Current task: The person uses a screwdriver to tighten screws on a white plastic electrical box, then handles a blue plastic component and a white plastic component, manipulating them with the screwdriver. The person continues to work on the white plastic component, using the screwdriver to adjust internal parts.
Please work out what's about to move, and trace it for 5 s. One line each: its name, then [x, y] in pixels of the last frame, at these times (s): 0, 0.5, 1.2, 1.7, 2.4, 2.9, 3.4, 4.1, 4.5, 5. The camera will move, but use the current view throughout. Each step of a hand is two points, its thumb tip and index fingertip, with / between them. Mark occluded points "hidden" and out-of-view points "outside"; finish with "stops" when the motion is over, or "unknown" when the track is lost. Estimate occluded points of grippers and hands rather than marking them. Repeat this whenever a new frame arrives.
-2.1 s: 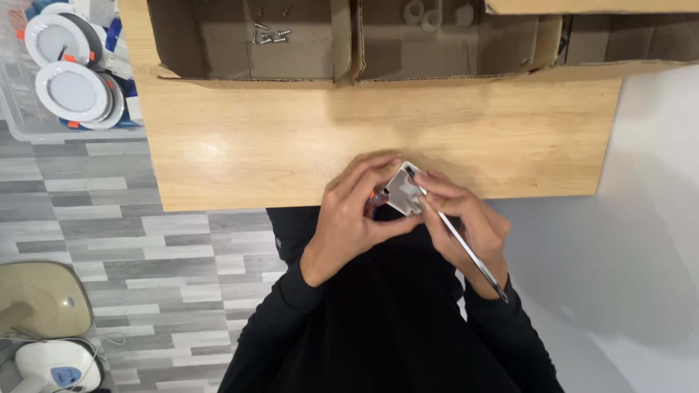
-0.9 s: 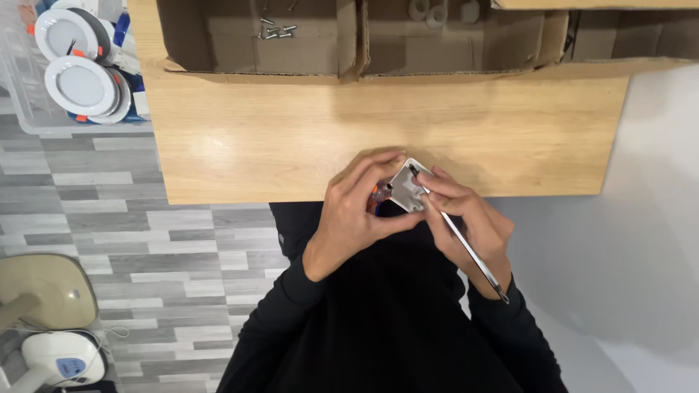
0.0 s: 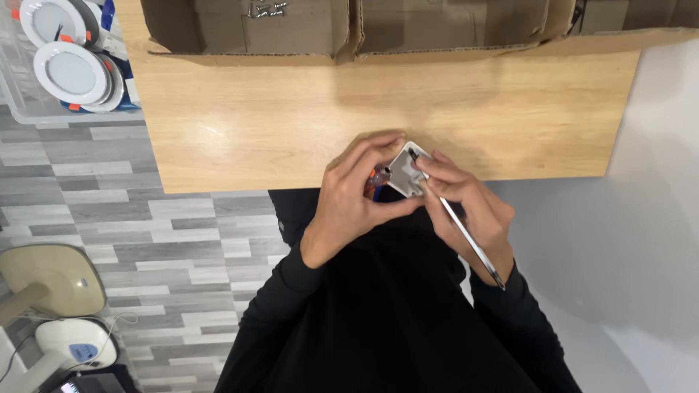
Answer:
white plastic electrical box: [408, 170] [411, 172] [418, 173] [420, 181] stops
long metal screwdriver shaft: [457, 221] [466, 227] [516, 225] [497, 238] [479, 239] [474, 239] [469, 241] [467, 237] [467, 233] [475, 240]
left hand: [429, 195]/[406, 151] [429, 198]/[407, 152] [440, 210]/[407, 141] [424, 204]/[421, 147] [428, 202]/[424, 163] [423, 198]/[417, 162] [424, 198]/[415, 160] [425, 201]/[411, 161] [428, 200]/[412, 159] [431, 197]/[409, 161]
right hand: [417, 180]/[424, 187] [422, 188]/[431, 194] [481, 201]/[491, 197] [463, 206]/[473, 206] [442, 200]/[448, 201] [441, 200]/[445, 198] [439, 198]/[442, 199] [436, 195]/[441, 196] [435, 190]/[439, 192] [442, 196]/[446, 194]

